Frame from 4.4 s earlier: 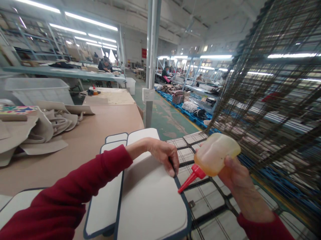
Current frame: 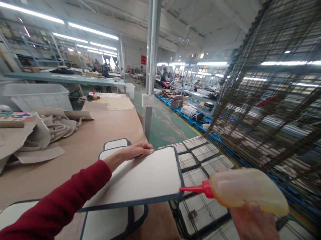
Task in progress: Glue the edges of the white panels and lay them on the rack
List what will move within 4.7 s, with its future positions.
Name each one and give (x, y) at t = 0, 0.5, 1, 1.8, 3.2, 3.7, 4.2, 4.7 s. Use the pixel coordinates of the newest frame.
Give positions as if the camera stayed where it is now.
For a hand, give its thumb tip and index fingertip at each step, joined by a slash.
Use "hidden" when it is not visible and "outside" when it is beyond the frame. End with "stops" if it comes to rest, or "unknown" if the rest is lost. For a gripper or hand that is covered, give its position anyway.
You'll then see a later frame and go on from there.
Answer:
glue squeeze bottle with red nozzle: (246, 191) (250, 193) (236, 179) (216, 173) hidden (232, 185) (233, 188) (230, 187)
white panel with dark blue border: (136, 180) (139, 182) (144, 185) (137, 187) (150, 183) (153, 180) (155, 178) (155, 176)
left hand: (157, 153)/(152, 156) (156, 150)/(150, 154) (153, 151)/(148, 155) (146, 152)/(142, 156) (161, 146)/(156, 148) (160, 143)/(158, 145) (157, 142)/(158, 143) (157, 140)/(156, 141)
right hand: (241, 194)/(240, 182) (243, 192)/(255, 188) (235, 177)/(243, 173) (218, 174)/(224, 164) unknown

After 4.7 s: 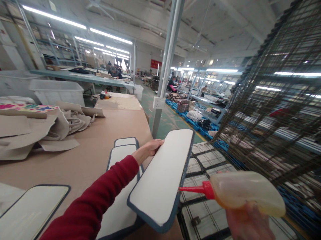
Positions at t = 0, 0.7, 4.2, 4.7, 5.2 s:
glue squeeze bottle with red nozzle: (242, 193) (238, 192) (205, 179) (211, 185) (247, 204)
white panel with dark blue border: (164, 175) (164, 173) hidden (177, 165) (170, 166)

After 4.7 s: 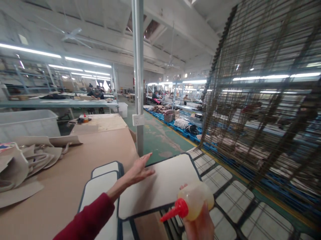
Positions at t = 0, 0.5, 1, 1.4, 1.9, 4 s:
glue squeeze bottle with red nozzle: (194, 201) (229, 212) (240, 177) (241, 179) (243, 185) (244, 197)
white panel with dark blue border: (158, 185) (150, 190) (135, 206) (136, 209) (133, 208) (130, 197)
left hand: (152, 170)/(153, 155) (151, 171)/(156, 164) (141, 181)/(149, 176) (138, 183)/(149, 176) (137, 181)/(148, 178) (133, 174)/(143, 171)
right hand: (205, 198)/(195, 190) (242, 212)/(225, 199) (246, 178)/(241, 162) (248, 183)/(242, 161) (251, 191)/(243, 166) (238, 198)/(244, 184)

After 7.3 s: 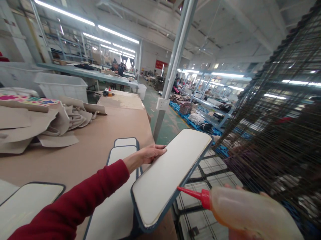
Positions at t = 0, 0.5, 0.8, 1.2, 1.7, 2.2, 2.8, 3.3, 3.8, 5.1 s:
glue squeeze bottle with red nozzle: hidden hidden hidden (260, 199) outside outside (315, 222) (267, 206) hidden outside
white panel with dark blue border: (170, 173) (170, 170) (169, 163) (166, 166) (175, 167) (181, 172) (176, 178) (175, 176) (167, 169) (173, 179)
left hand: (170, 151)/(170, 149) (171, 148)/(171, 147) (169, 145)/(168, 145) (170, 145)/(167, 143) (175, 154)/(173, 149) (174, 160)/(174, 155) (178, 160)/(174, 154) (175, 153)/(171, 149) (169, 150)/(166, 145) (168, 163)/(175, 159)

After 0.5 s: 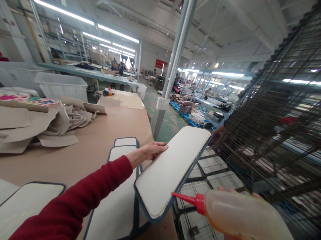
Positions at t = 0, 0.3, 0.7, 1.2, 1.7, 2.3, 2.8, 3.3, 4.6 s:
glue squeeze bottle with red nozzle: hidden hidden (261, 199) outside outside (317, 223) (268, 206) hidden outside
white panel with dark blue border: (171, 170) (169, 163) (166, 166) (175, 166) (182, 172) (177, 178) (175, 176) (167, 169) (173, 179)
left hand: (171, 148)/(171, 147) (169, 145)/(168, 144) (170, 145)/(168, 143) (175, 154)/(173, 149) (174, 160)/(174, 155) (179, 160)/(175, 153) (176, 153)/(171, 148) (170, 149)/(166, 144) (168, 163)/(176, 159)

